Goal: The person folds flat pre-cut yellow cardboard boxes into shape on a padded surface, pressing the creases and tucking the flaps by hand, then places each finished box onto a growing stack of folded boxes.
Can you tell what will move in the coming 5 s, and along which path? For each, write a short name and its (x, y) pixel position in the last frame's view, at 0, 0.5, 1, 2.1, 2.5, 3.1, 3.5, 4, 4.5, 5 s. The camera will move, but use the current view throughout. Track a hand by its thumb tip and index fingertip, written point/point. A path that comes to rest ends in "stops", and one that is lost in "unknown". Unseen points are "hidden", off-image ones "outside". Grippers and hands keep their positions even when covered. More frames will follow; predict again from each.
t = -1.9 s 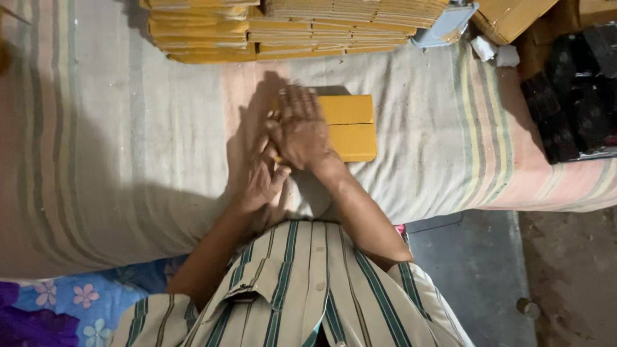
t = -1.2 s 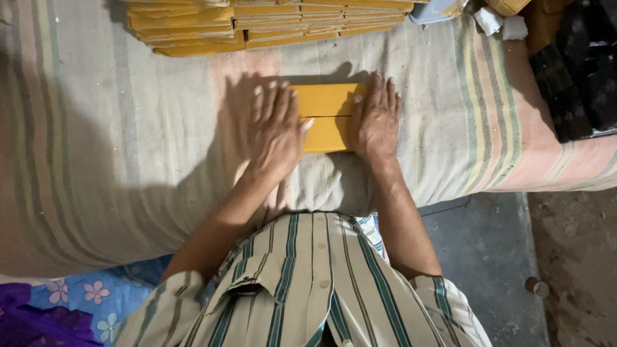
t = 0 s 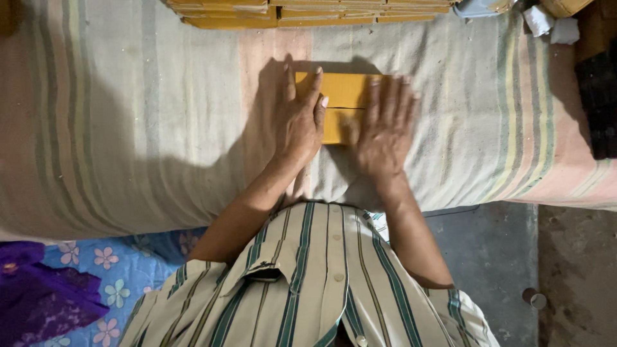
yellow cardboard box: (345, 108) (352, 110) (358, 109) (367, 125) (365, 124) (360, 132) (357, 132) (357, 144) (354, 150) (360, 163)
left hand: (324, 100)/(318, 70) (336, 159)/(327, 92) (331, 152)/(324, 93) (366, 116)/(350, 90) (348, 86)/(337, 95) (342, 91)/(332, 101) (339, 95)/(328, 99) (337, 194)/(330, 135) (336, 193)/(332, 143) (327, 193)/(320, 157)
right hand: (348, 114)/(375, 78) (326, 145)/(343, 89) (365, 147)/(402, 92) (357, 126)/(360, 88) (385, 88)/(389, 89) (390, 98)/(400, 96) (382, 103)/(394, 100) (332, 189)/(345, 135) (340, 188)/(372, 138) (380, 198)/(406, 154)

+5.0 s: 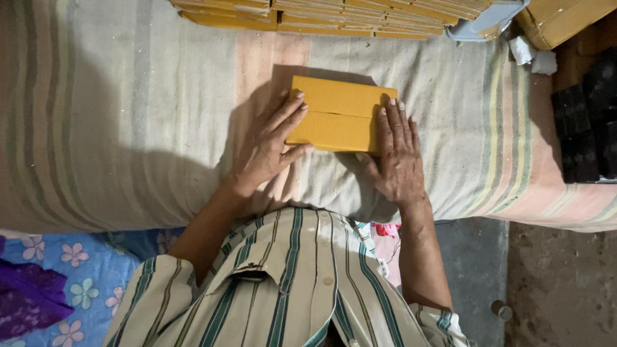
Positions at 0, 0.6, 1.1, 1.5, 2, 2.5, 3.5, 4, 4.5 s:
yellow cardboard box: (341, 115) (348, 143) (161, 46) (22, 73) hidden hidden hidden hidden hidden
yellow cardboard box: hidden hidden outside outside outside (291, 34) (196, 44) (221, 185) (391, 210)
left hand: (307, 146)/(303, 108) (323, 134)/(300, 102) (92, 65)/(64, 58) (91, 21)/(82, 9) (297, 58)/(248, 35) (323, 40)/outside (154, 82)/(157, 78) (109, 273)/(105, 273) (285, 155)/(281, 153)
right hand: (358, 150)/(384, 107) (390, 166)/(410, 134) (371, 209)/(384, 177) (377, 201)/(393, 170) (374, 216)/(393, 194) (368, 224)/(383, 203) (366, 220)/(379, 200) (396, 222)/(399, 187) (443, 206)/(451, 200)

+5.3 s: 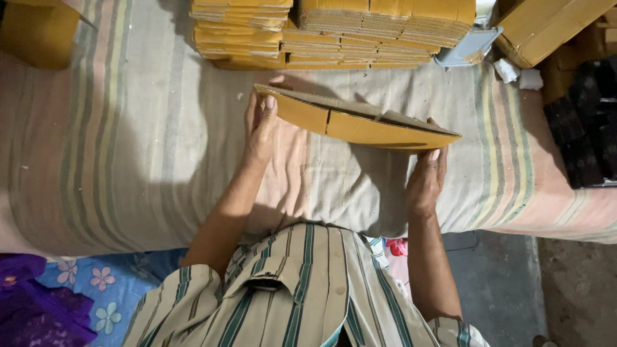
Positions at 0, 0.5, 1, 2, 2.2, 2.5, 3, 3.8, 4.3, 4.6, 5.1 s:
yellow cardboard box: (355, 122) (351, 122) (364, 115) (366, 104) (368, 112) (366, 108) (364, 128) (364, 113) (366, 105) (364, 99) (367, 91)
left hand: (270, 99)/(278, 83) (262, 118)/(264, 90) (280, 117)/(300, 91) (334, 141)/(333, 126) (324, 154)/(313, 102) (326, 153)/(318, 99) (327, 165)/(309, 100) (334, 142)/(330, 104) (324, 131)/(330, 103) (322, 124)/(329, 103) (325, 98)/(327, 78)
right hand: (436, 151)/(434, 123) (441, 155)/(435, 127) (418, 166)/(420, 134) (399, 154)/(432, 113) (401, 160)/(437, 113) (396, 155)/(401, 119) (390, 160)/(405, 136) (386, 146)/(398, 125) (392, 140)/(396, 119) (398, 133)/(398, 115) (408, 110)/(409, 104)

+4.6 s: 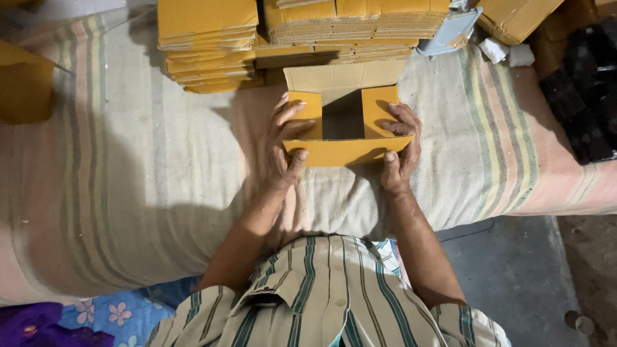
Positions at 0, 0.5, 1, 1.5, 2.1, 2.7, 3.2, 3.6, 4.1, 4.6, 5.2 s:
yellow cardboard box: (344, 121) (347, 112) (349, 108) (347, 103) (343, 104) (346, 101) (346, 101) (344, 102) (345, 102) (345, 106) (351, 99)
left hand: (305, 151)/(312, 123) (306, 122)/(306, 100) (307, 120)/(316, 103) (308, 110)/(274, 64) (310, 105)/(298, 71) (308, 95)/(309, 80) (276, 96)/(292, 92) (297, 97)/(299, 83) (311, 98)/(296, 74) (302, 95)/(301, 75) (300, 95)/(296, 76)
right hand: (388, 149)/(386, 126) (397, 119)/(397, 113) (394, 116)/(389, 96) (386, 118)/(406, 82) (383, 117)/(418, 77) (372, 114)/(398, 83) (288, 95)/(294, 59) (359, 71)/(378, 43) (339, 80)/(348, 54) (342, 72)/(360, 59) (318, 74)/(325, 78)

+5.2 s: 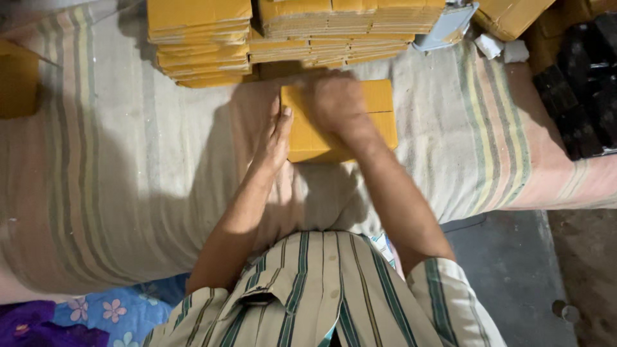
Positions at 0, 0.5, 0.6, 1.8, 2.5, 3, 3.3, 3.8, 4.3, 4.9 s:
left hand: (286, 111)/(283, 91) (330, 129)/(315, 90) (361, 149)/(340, 99) (384, 151)/(366, 102) (374, 149)/(363, 100) (334, 154)/(320, 97) (306, 143)/(320, 97) (299, 139)/(313, 97) (312, 130)/(316, 92) (322, 131)/(336, 86)
right hand: (304, 91)/(312, 93) (376, 98)/(381, 71) (379, 97)/(380, 72) (384, 90)/(380, 71) (386, 91)/(376, 70) (381, 93)/(378, 73) (318, 154)/(338, 87) (337, 162)/(363, 78) (328, 123)/(330, 82) (336, 153)/(352, 82)

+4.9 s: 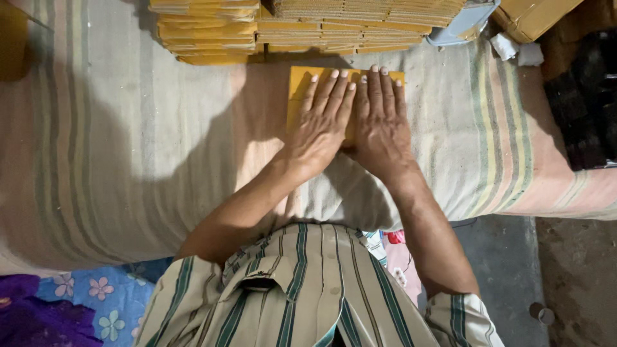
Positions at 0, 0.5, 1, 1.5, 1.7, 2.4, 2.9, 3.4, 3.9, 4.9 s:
left hand: (330, 124)/(349, 79) (328, 121)/(346, 77) (351, 103)/(334, 60) (356, 74)/(360, 56) (351, 68)/(339, 70) (329, 134)/(307, 96) (367, 110)/(362, 65) (370, 108)/(370, 70) (354, 90)/(367, 78) (348, 85)/(333, 61)
right hand: (342, 147)/(365, 77) (342, 133)/(353, 76) (357, 149)/(389, 83) (373, 75)/(377, 70) (370, 67)/(378, 70) (369, 65)/(381, 68) (404, 74)/(382, 58) (374, 151)/(423, 105) (299, 158)/(292, 136) (341, 72)/(357, 75)

